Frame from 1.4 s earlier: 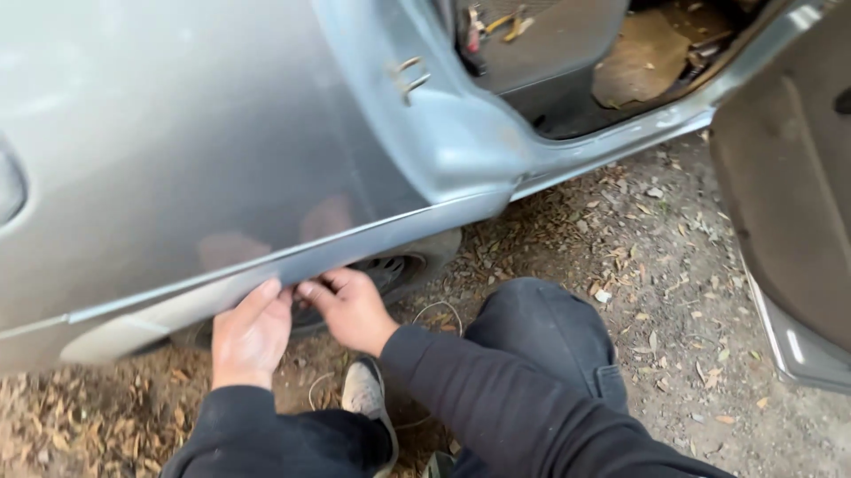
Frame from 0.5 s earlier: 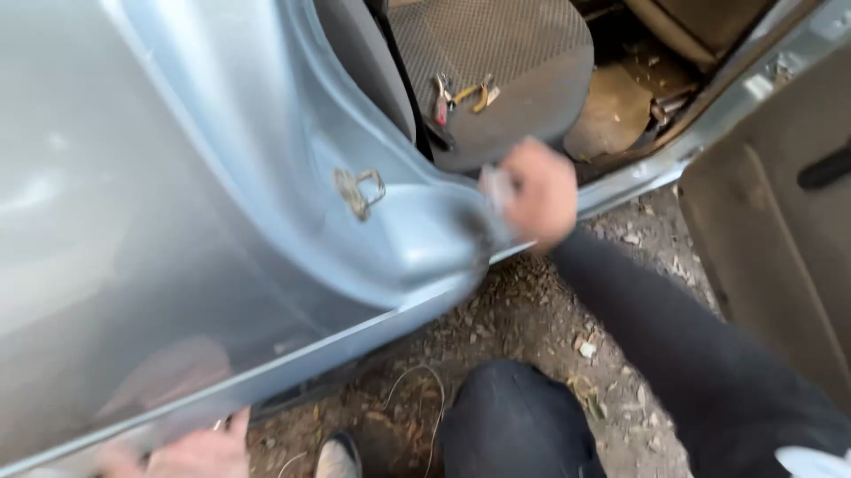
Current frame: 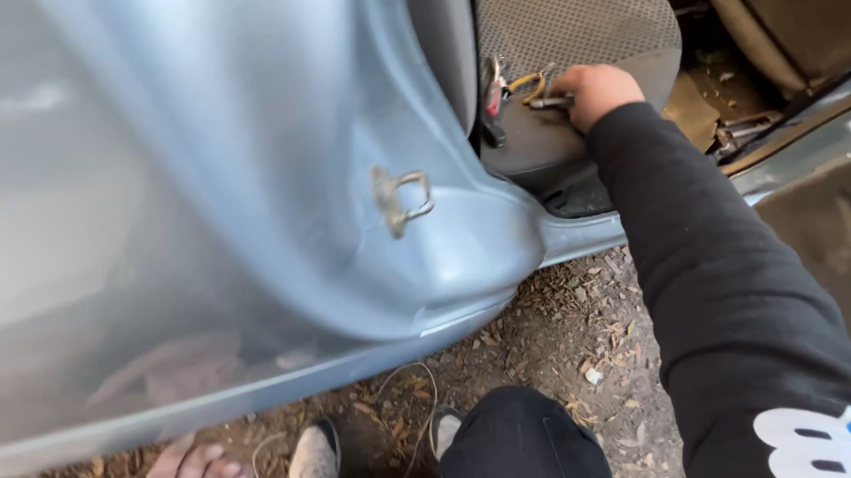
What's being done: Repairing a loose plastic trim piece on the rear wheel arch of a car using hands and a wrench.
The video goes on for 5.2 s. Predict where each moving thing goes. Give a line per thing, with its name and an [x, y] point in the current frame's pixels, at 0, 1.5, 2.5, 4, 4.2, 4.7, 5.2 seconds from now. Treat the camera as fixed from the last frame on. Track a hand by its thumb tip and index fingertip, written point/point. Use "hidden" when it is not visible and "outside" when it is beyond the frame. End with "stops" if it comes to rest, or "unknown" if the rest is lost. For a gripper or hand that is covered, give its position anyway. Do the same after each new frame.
small silver open-end wrench: [549, 102] outside outside outside outside outside outside
left hand: [189, 451]/[204, 434] outside outside outside stops
right hand: [574, 107]/[550, 92] [212, 425]/[175, 446] [217, 425]/[182, 439] [229, 428]/[181, 441] [236, 433]/[179, 443] [232, 427]/[193, 442] [239, 428]/[193, 440]

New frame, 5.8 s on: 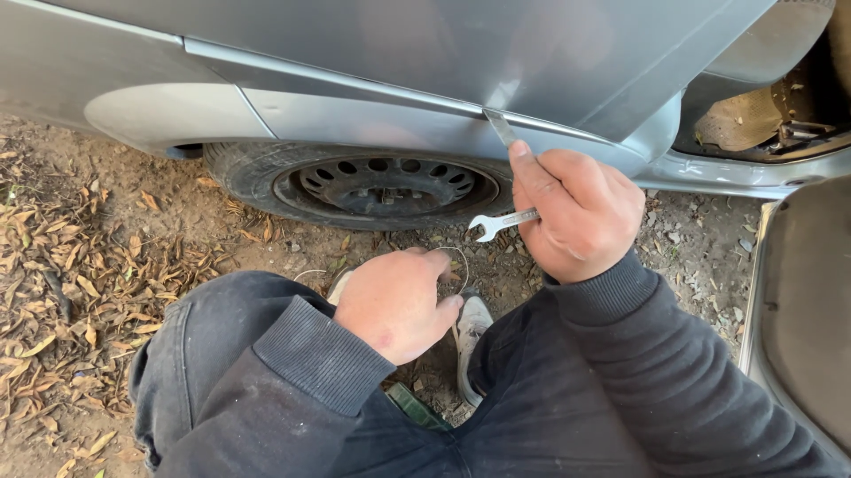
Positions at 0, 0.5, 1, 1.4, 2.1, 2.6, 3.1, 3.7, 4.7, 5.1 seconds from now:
small silver open-end wrench: [504, 222] [506, 218] [493, 227] [500, 229] [816, 209] hidden hidden [489, 207] [480, 188] [478, 191]
flat metal blade: [501, 127] [505, 127] [498, 134] [502, 135] [729, 109] [788, 102] hidden hidden hidden hidden
left hand: [456, 303]/[434, 280] [454, 304]/[433, 281] [454, 304]/[433, 280] [455, 305]/[432, 283] [464, 262]/[440, 248] [447, 182]/[441, 140] [451, 169]/[447, 142] [485, 165]/[484, 147] [500, 165]/[498, 149] [505, 170]/[502, 147]
right hand: [522, 167]/[515, 150] [524, 173]/[512, 153] [507, 175]/[503, 161] [511, 175]/[510, 163] [750, 171]/[750, 179] [736, 135]/[738, 106] [674, 220]/[665, 222] [487, 219]/[475, 227] [490, 185]/[478, 180] [490, 183]/[480, 176]

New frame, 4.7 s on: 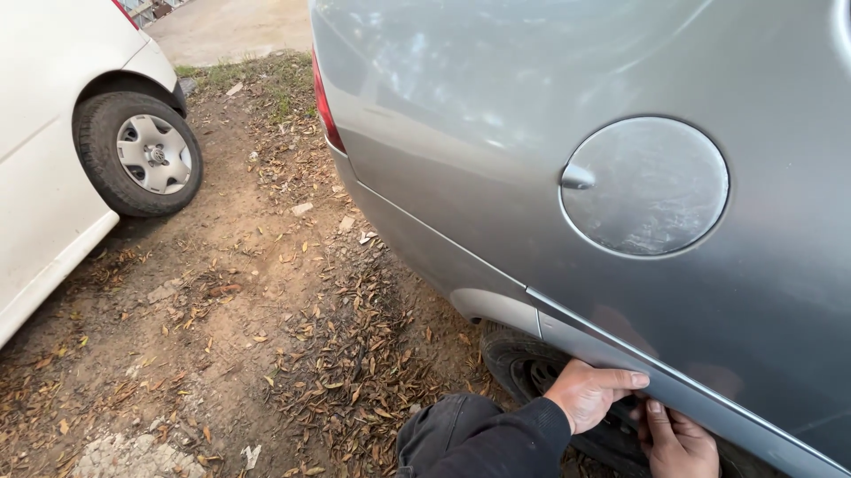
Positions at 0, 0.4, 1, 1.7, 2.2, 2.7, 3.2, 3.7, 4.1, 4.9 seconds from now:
small silver open-end wrench: [644, 401] [642, 403] [641, 406] [630, 400] [638, 403] [640, 405] [641, 407] [624, 399] stops
right hand: [654, 402]/[644, 393] [650, 399]/[644, 389] [635, 411]/[619, 418] [627, 401]/[609, 415] [636, 401]/[622, 414] [696, 420]/[683, 421] [635, 411]/[626, 408] [622, 404]/[611, 401] [617, 402]/[603, 406] [623, 402]/[622, 407]

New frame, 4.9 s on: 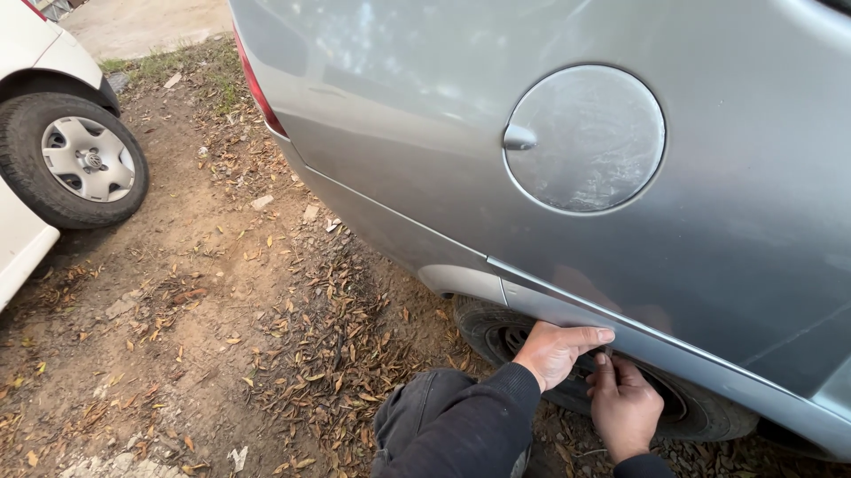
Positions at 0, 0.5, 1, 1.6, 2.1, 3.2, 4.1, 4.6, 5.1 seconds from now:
small silver open-end wrench: [606, 352] [597, 350] [588, 352] [594, 353] [598, 353] hidden [600, 352] stops
right hand: [600, 357]/[599, 362] [600, 357]/[585, 359] [589, 359]/[578, 359] [655, 368]/[646, 365] [597, 357]/[594, 354] [587, 355]/[578, 362] [591, 359]/[584, 366] stops

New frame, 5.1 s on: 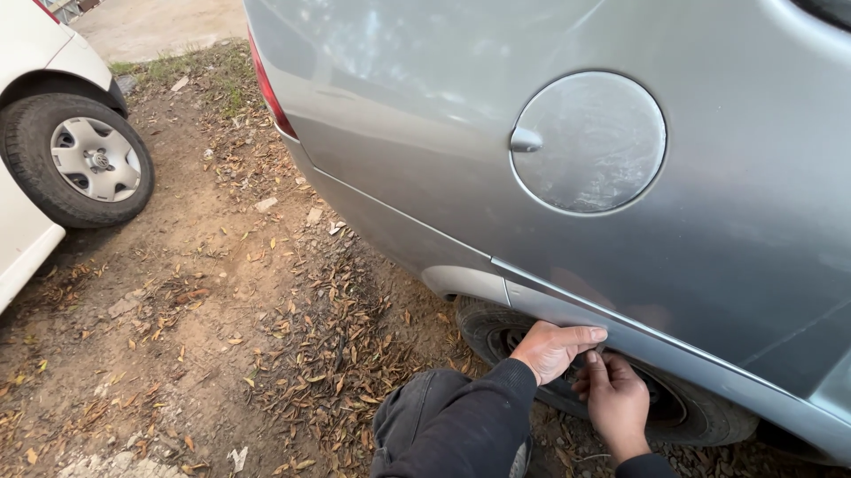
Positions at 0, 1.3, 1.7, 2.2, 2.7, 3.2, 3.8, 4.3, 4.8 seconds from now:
small silver open-end wrench: [597, 351] [627, 361] [637, 366] [624, 363] [587, 351] [585, 352] [645, 373] [615, 357] hidden
left hand: [593, 333]/[599, 326] [596, 332]/[602, 315] [595, 331]/[600, 311] [597, 332]/[604, 317] [593, 331]/[598, 323] [594, 332]/[599, 326] [596, 329]/[601, 311] stops
right hand: [592, 356]/[585, 363] [622, 365]/[617, 369] [642, 370]/[637, 374] [623, 372]/[616, 374] [586, 359]/[581, 357] [584, 356]/[575, 360] [635, 366]/[631, 371] [613, 363]/[603, 363] [663, 359]/[663, 361]

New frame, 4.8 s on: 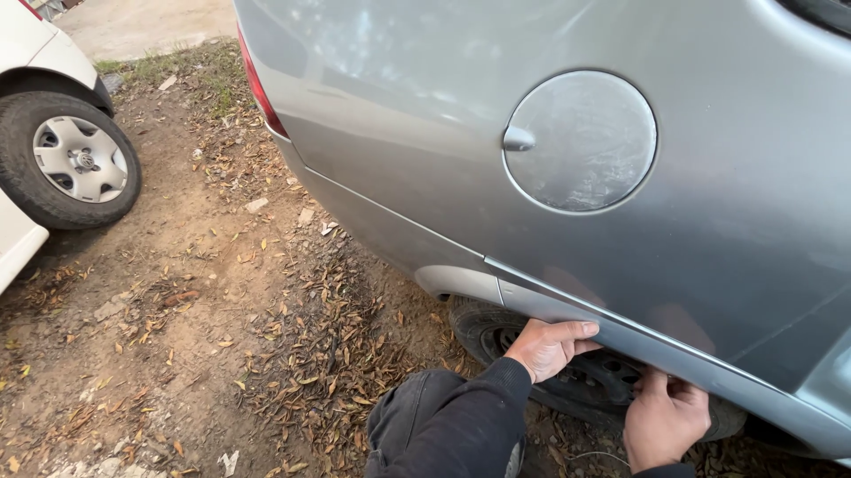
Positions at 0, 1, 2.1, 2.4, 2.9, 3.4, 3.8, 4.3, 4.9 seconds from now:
small silver open-end wrench: hidden hidden [598, 358] [581, 352] [580, 353] [579, 353] [579, 354] [598, 356] [622, 359]
left hand: [590, 328]/[595, 305] [590, 328]/[599, 315] [590, 328]/[597, 315] [589, 327]/[599, 320] [595, 328]/[603, 312] [591, 327]/[598, 320] [592, 328]/[603, 320] [593, 332]/[606, 323] [592, 331]/[598, 316]
right hand: [657, 356]/[658, 359] [575, 352]/[569, 351] [598, 363]/[596, 367] [580, 351]/[571, 354] [651, 362]/[658, 363] [591, 360]/[582, 363] [580, 354]/[566, 360] [589, 357]/[580, 360] [625, 363]/[618, 366]

